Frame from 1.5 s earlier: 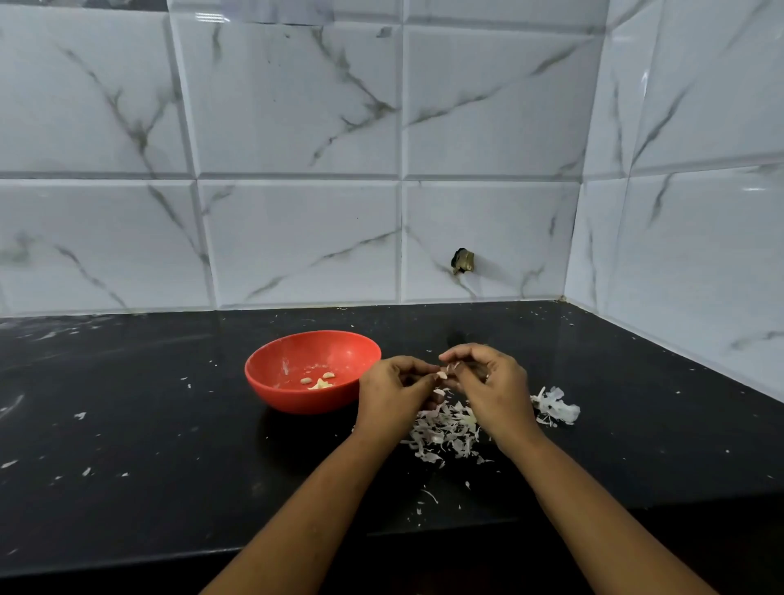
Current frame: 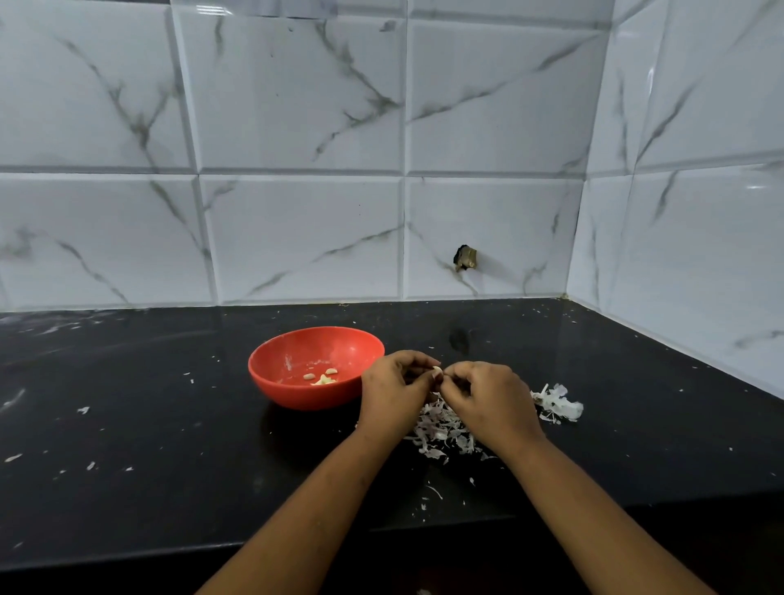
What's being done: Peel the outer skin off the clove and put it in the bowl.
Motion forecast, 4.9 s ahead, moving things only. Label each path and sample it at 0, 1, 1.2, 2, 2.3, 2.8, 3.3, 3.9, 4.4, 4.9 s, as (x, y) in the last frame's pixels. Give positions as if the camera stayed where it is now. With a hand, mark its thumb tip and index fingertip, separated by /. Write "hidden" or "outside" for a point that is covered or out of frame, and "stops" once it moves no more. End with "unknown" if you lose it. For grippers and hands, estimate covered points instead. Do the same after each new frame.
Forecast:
right hand: (439, 372)/(437, 382) (451, 377)/(445, 379) (453, 367)/(445, 355) (444, 366)/(445, 357) (444, 368)/(447, 356) (443, 366)/(446, 360) (444, 368)/(448, 358) (442, 369)/(450, 367) (441, 369)/(440, 356) (441, 370)/(448, 363)

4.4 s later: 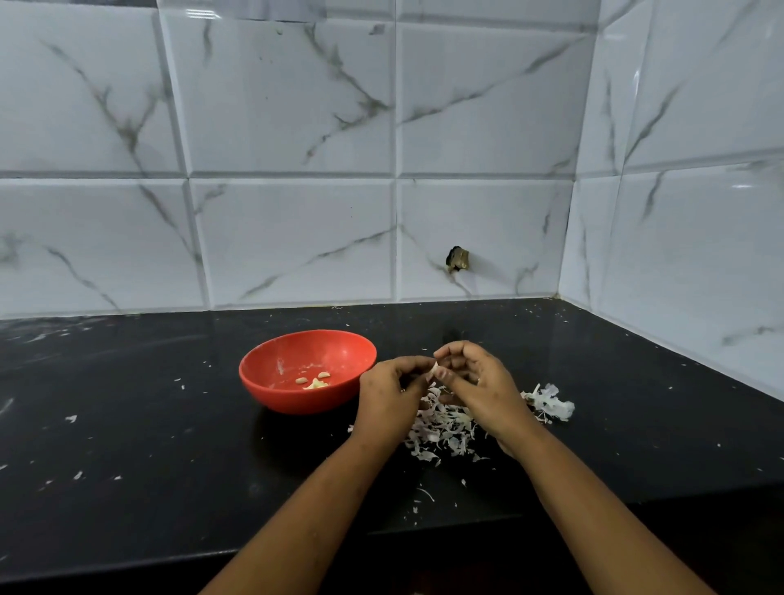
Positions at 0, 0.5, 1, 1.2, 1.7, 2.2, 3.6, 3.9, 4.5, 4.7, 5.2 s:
small garlic clove: (435, 369) (438, 371) (437, 370) (435, 373) (433, 379) (436, 379) (356, 323) hidden hidden hidden hidden
left hand: (428, 373)/(437, 360) (431, 372)/(440, 361) (430, 373)/(438, 364) (431, 376)/(437, 368) (427, 365)/(430, 361) (426, 373)/(432, 368) (354, 321)/(359, 312) (303, 366)/(317, 362) (371, 344)/(372, 330) (397, 382)/(407, 367) (401, 403)/(405, 382)
right hand: (433, 371)/(432, 358) (433, 371)/(440, 365) (433, 372)/(439, 372) (438, 369)/(432, 370) (436, 377)/(427, 382) (437, 379)/(431, 385) (425, 373)/(423, 375) (431, 363)/(428, 368) (428, 396)/(411, 401) (425, 387)/(424, 390) (471, 379)/(443, 386)

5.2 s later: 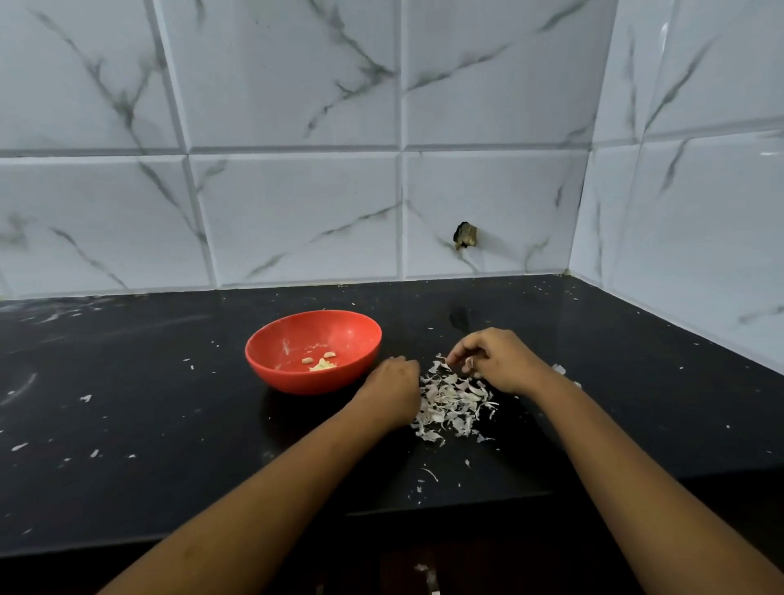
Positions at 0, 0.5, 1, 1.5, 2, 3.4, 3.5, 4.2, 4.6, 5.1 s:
pinkish garlic clove: (469, 363) (454, 372) (452, 352) (429, 356) (435, 350) (428, 362) (427, 359) (436, 363) stops
left hand: (406, 384)/(411, 362) (403, 366)/(426, 346) (418, 360)/(436, 344) (421, 357)/(427, 350) (425, 363)/(432, 345) (420, 362)/(429, 358) (417, 361)/(427, 354) (423, 365)/(434, 360) stops
right hand: (477, 360)/(448, 367) (459, 369)/(447, 373) (447, 352)/(445, 349) (435, 356)/(424, 356) (437, 347)/(430, 350) (439, 364)/(424, 369) (439, 365)/(425, 370) (443, 361)/(436, 385) (445, 362)/(444, 385) (447, 360)/(467, 384)

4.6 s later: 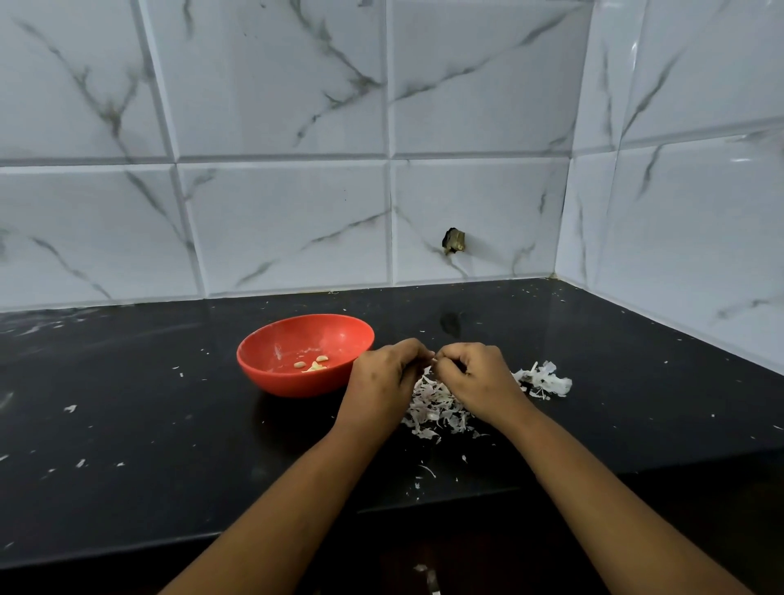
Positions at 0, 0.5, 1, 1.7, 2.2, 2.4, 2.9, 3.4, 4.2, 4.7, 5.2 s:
pinkish garlic clove: (435, 358) (432, 357) (429, 346) (426, 350) (418, 349) (418, 352) (423, 349) (425, 343) (423, 342) (424, 353) (431, 352)
left hand: (418, 360)/(432, 355) (421, 361)/(433, 356) (420, 348)/(432, 343) (419, 344)/(438, 351) (418, 348)/(429, 345) (420, 352)/(428, 349) (418, 353)/(430, 337) (420, 349)/(418, 344) (418, 346)/(421, 336) (417, 352)/(410, 363) (429, 365)/(417, 378)
right hand: (438, 360)/(438, 383) (441, 358)/(461, 380) (440, 348)/(439, 371) (431, 349)/(435, 376) (441, 353)/(464, 381) (439, 368)/(436, 368) (427, 351)/(417, 330) (425, 348)/(420, 333) (422, 350)/(417, 333) (422, 357)/(416, 349) (432, 353)/(423, 336)

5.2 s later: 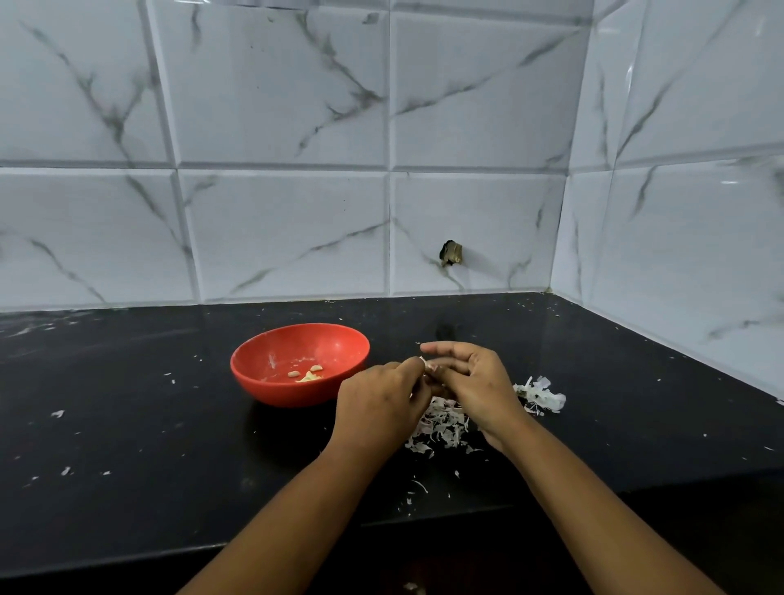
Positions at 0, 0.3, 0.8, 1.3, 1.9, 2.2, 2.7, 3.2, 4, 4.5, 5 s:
pinkish garlic clove: (426, 364) (436, 352) (425, 358) (425, 368) (422, 360) (424, 365) (441, 353) (425, 363) (418, 368) (442, 349) (432, 356)
left hand: (424, 378)/(411, 391) (430, 374)/(423, 380) (405, 361)/(411, 355) (421, 362)/(427, 357) (412, 362)/(422, 355) (416, 365)/(426, 351) (422, 365)/(428, 354) (409, 359)/(418, 356) (408, 368)/(417, 365) (415, 371)/(422, 371) (402, 377)/(421, 372)
right hand: (427, 365)/(418, 348) (439, 353)/(432, 338) (425, 363)/(418, 349) (416, 376)/(420, 368) (424, 369)/(419, 356) (422, 374)/(418, 362) (441, 348)/(436, 341) (423, 368)/(420, 355) (420, 378)/(419, 368) (437, 354)/(436, 343) (433, 360)/(430, 348)

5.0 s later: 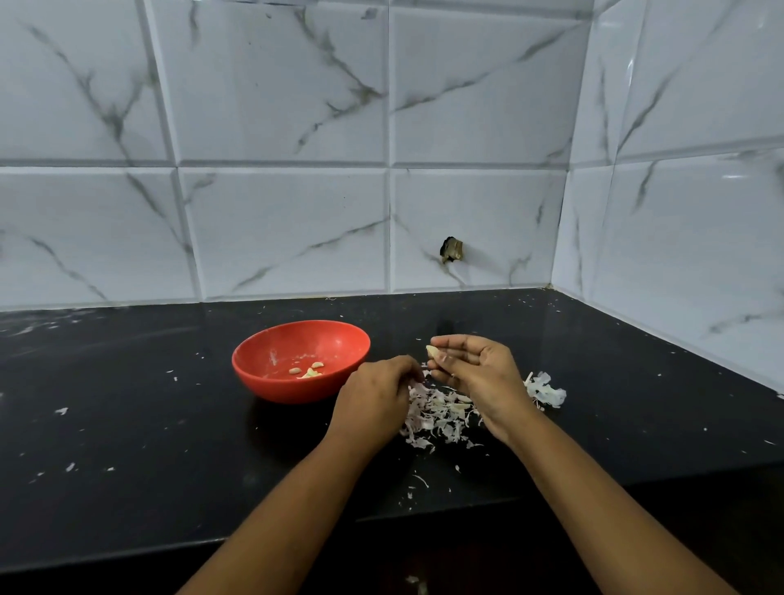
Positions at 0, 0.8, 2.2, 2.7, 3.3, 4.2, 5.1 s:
pinkish garlic clove: (432, 352) (411, 361) (418, 367) (421, 362) (422, 359) (427, 360) (411, 353)
left hand: (402, 373)/(422, 368) (410, 356)/(408, 377) (414, 362)/(412, 375) (408, 365)/(428, 358) (407, 367)/(425, 353) (415, 367)/(427, 349) (403, 354)/(414, 351)
right hand: (434, 356)/(430, 344) (416, 367)/(412, 355) (424, 375)/(418, 390) (426, 367)/(417, 380) (433, 362)/(417, 379) (431, 364)/(427, 380) (425, 365)/(432, 385)

